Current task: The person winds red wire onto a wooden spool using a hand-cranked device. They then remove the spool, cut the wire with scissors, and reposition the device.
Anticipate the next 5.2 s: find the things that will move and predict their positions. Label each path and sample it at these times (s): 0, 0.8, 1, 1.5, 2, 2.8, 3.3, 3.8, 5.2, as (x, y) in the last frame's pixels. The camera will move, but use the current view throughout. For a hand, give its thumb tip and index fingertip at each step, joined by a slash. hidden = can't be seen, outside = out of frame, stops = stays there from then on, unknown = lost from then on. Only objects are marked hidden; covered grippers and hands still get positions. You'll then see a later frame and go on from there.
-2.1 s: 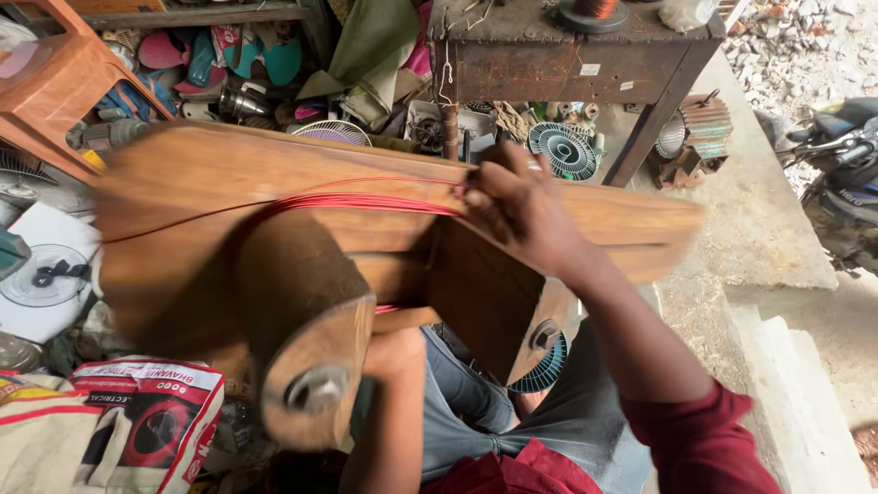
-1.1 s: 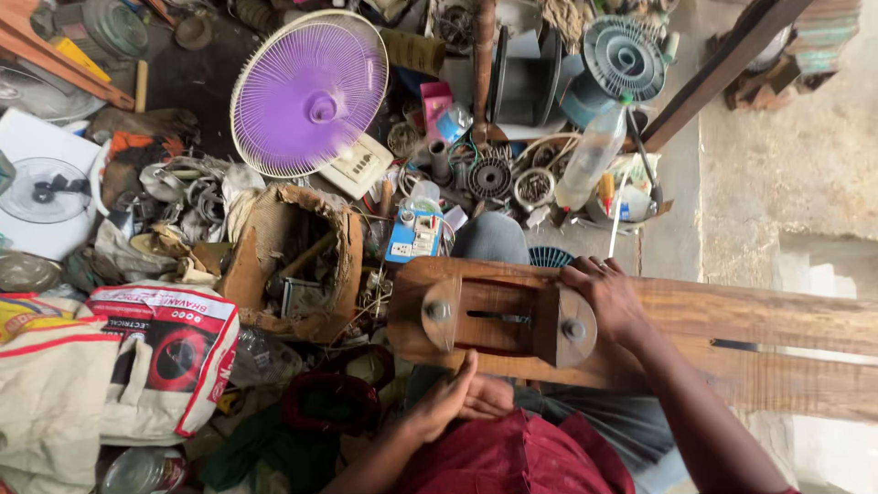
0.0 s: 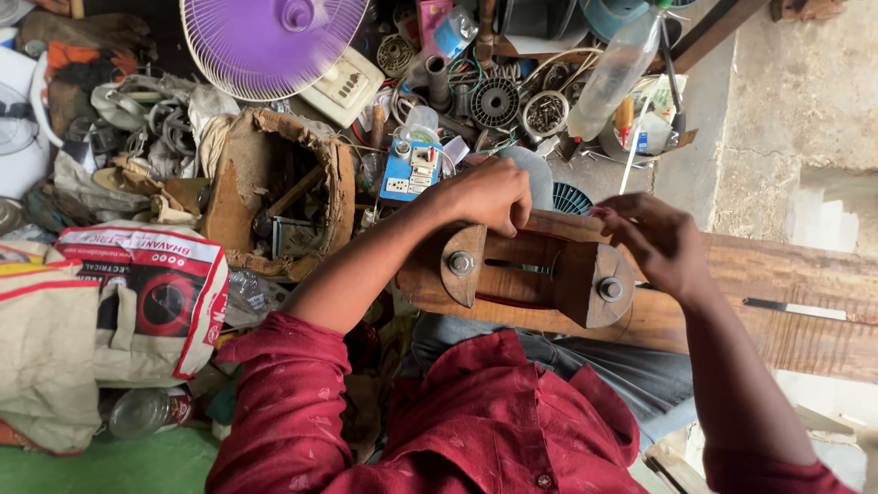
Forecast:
wooden winding jig with red wire coil: (610, 288) (614, 284) (620, 280) (587, 284) (597, 297) (574, 297) stops
left hand: (509, 231)/(520, 223) (533, 219)/(538, 208) (503, 223)/(503, 214) (506, 240)/(511, 243) (518, 234)/(522, 242) (468, 194)/(460, 160) (312, 285)/(328, 210) (353, 323)/(360, 252) (479, 240)/(478, 236)
right hand: (614, 226)/(601, 217) (576, 237)/(577, 222) (589, 239)/(587, 223) (576, 247)/(553, 222) (558, 244)/(542, 233) (520, 173)/(498, 154) (507, 168)/(484, 125) (498, 193)/(467, 152) (516, 217)/(474, 182)

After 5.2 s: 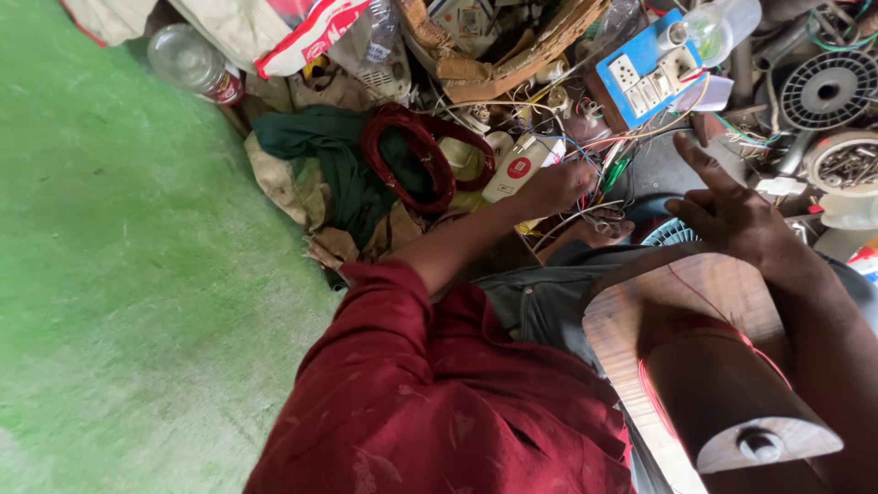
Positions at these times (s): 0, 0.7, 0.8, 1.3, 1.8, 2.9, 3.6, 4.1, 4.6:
short white string: hidden hidden (574, 209) (585, 170) (622, 127) (510, 51) (773, 192) (736, 221) (739, 213)
left hand: (594, 183)/(593, 177) (561, 207)/(555, 210) (560, 211)/(560, 208) (576, 170)/(571, 161) (611, 103)/(628, 77) outside (779, 183)/(791, 181) (763, 135)/(802, 82) (727, 202)/(714, 201)
right hand: (673, 219)/(682, 146) (665, 243)/(670, 183) (657, 239)/(660, 180) (617, 199)/(626, 142) (652, 136)/(644, 147) outside (798, 262)/(780, 251) (801, 239)/(780, 234) (803, 191)/(787, 193)

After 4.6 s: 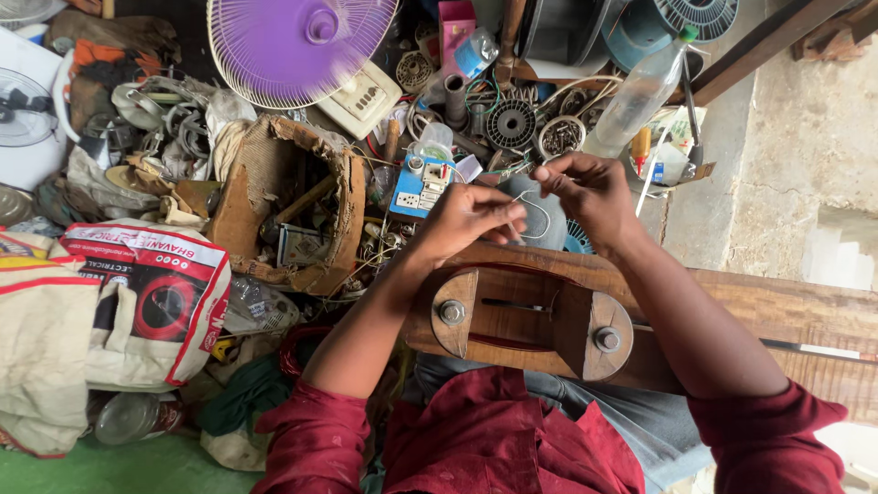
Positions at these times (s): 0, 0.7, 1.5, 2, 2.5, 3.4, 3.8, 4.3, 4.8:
wooden winding jig with red wire coil: (617, 322) (617, 322) (617, 322) (602, 316) (612, 272) (608, 273) (608, 271) (605, 280) (610, 280)
short white string: (532, 209) (530, 235) (533, 257) (539, 220) (545, 188) hidden hidden hidden hidden
left hand: (516, 211)/(519, 214) (504, 231)/(503, 208) (496, 274)/(495, 256) (481, 265)/(484, 255) (502, 202)/(512, 192) (528, 217)/(532, 199) (531, 210)/(534, 197) (513, 237)/(523, 215) (498, 238)/(522, 212)
right hand: (539, 173)/(539, 179) (536, 225)/(530, 216) (548, 255)/(540, 244) (540, 236)/(543, 228) (562, 179)/(561, 170) (550, 200)/(545, 190) (554, 204)/(547, 193) (561, 218)/(552, 210) (560, 218)/(554, 210)

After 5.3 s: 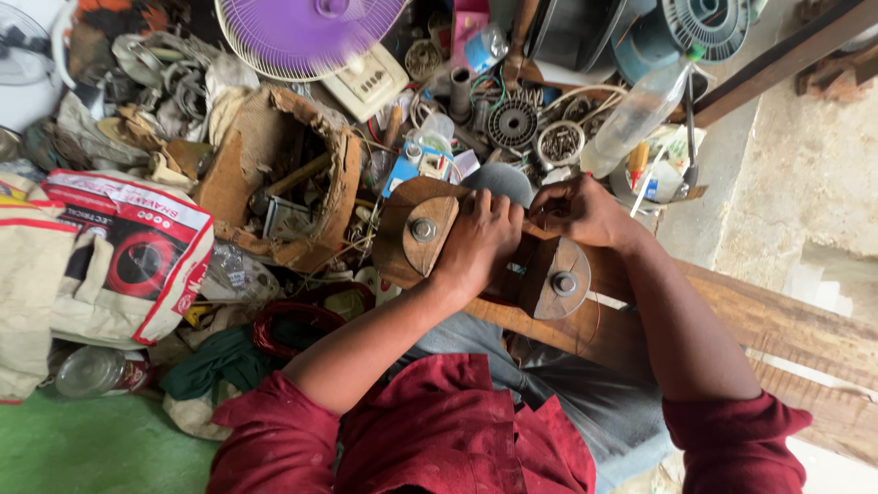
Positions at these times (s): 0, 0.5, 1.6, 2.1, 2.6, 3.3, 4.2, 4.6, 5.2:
wooden winding jig with red wire coil: (583, 288) (590, 275) (611, 250) (605, 251) (607, 251) (608, 247) (612, 249) stops
left hand: (491, 235)/(503, 217) (515, 209)/(532, 189) (535, 167)/(544, 160) (526, 169)/(534, 162) (514, 163)/(534, 154) (538, 158)/(536, 154) (530, 172)/(537, 166) (525, 166)/(527, 162) (532, 161)/(531, 164)
right hand: (542, 226)/(536, 218) (547, 197)/(545, 186) (573, 175)/(572, 163) (569, 180)/(568, 167) stops

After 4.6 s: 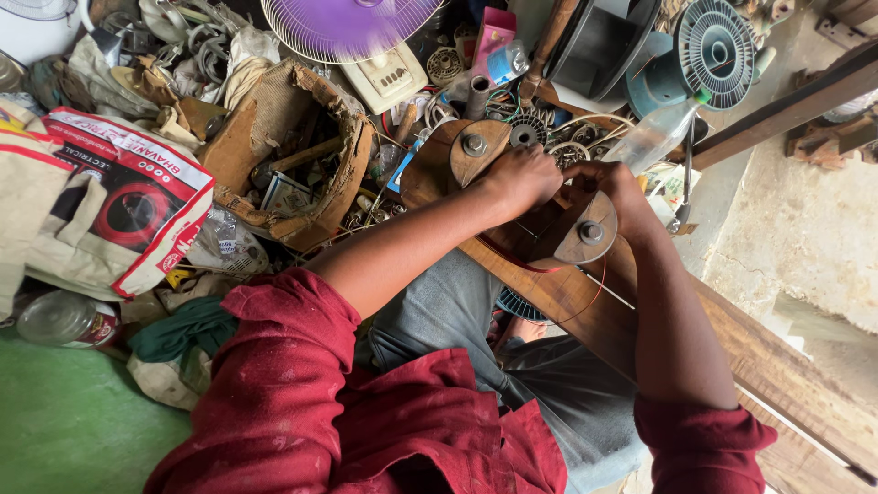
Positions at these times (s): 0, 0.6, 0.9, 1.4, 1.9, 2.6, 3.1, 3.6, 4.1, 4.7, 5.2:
wooden winding jig with red wire coil: (601, 268) (604, 272) (606, 272) (604, 274) (603, 275) (600, 271) (599, 276) (601, 281) (603, 279) (578, 309) (552, 308)
short white string: hidden hidden hidden hidden hidden (550, 196) (543, 203) (550, 205) (553, 204) (539, 229) (516, 251)
left hand: (528, 180)/(530, 177) (535, 175)/(534, 179) (536, 173)/(536, 176) (539, 174)/(535, 179) (540, 174)/(539, 172) (532, 205)/(537, 180) (528, 212)/(514, 196) (499, 223)/(516, 206) (515, 220)/(520, 198) (492, 241)/(508, 213) (466, 275)/(492, 249)
right hand: (568, 197)/(564, 181) (572, 199)/(567, 184) (575, 196)/(570, 178) (572, 202)/(566, 182) (567, 201)/(557, 180) (566, 207)/(553, 190) (559, 206)/(557, 193) (578, 201)/(580, 195) (579, 196)/(582, 189) (568, 243)/(569, 232) (538, 264)/(532, 259)

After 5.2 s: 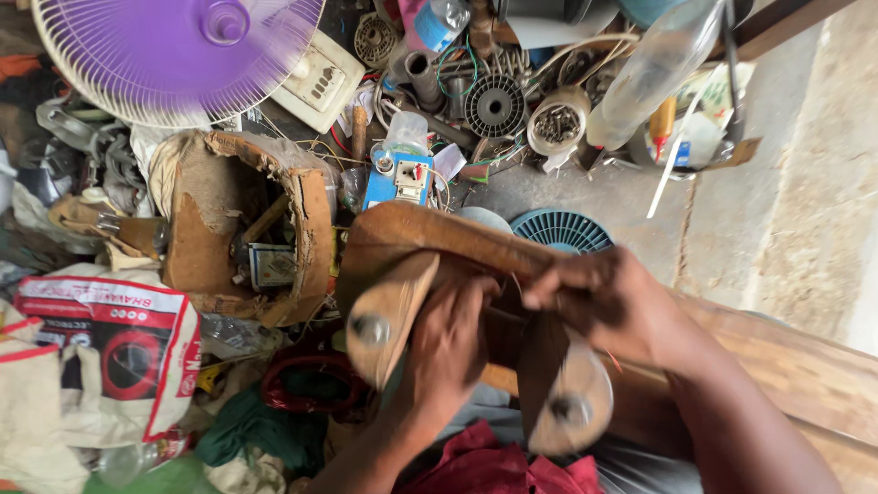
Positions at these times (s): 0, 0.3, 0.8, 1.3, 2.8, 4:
wooden winding jig with red wire coil: (576, 350) (562, 368) (566, 353) (588, 332) (617, 295) (611, 289)
short white string: (517, 285) (521, 350) (520, 321) (519, 235) (535, 208) (541, 200)
left hand: (470, 323)/(489, 288) (479, 369)/(489, 344) (492, 340)/(504, 329) (508, 228)/(513, 220) (527, 210)/(510, 181) (532, 187)/(524, 189)
right hand: (546, 301)/(537, 297) (556, 391)/(547, 385) (569, 345)/(548, 326) (522, 249)/(515, 235) (553, 203)/(545, 192) (557, 217)/(553, 205)

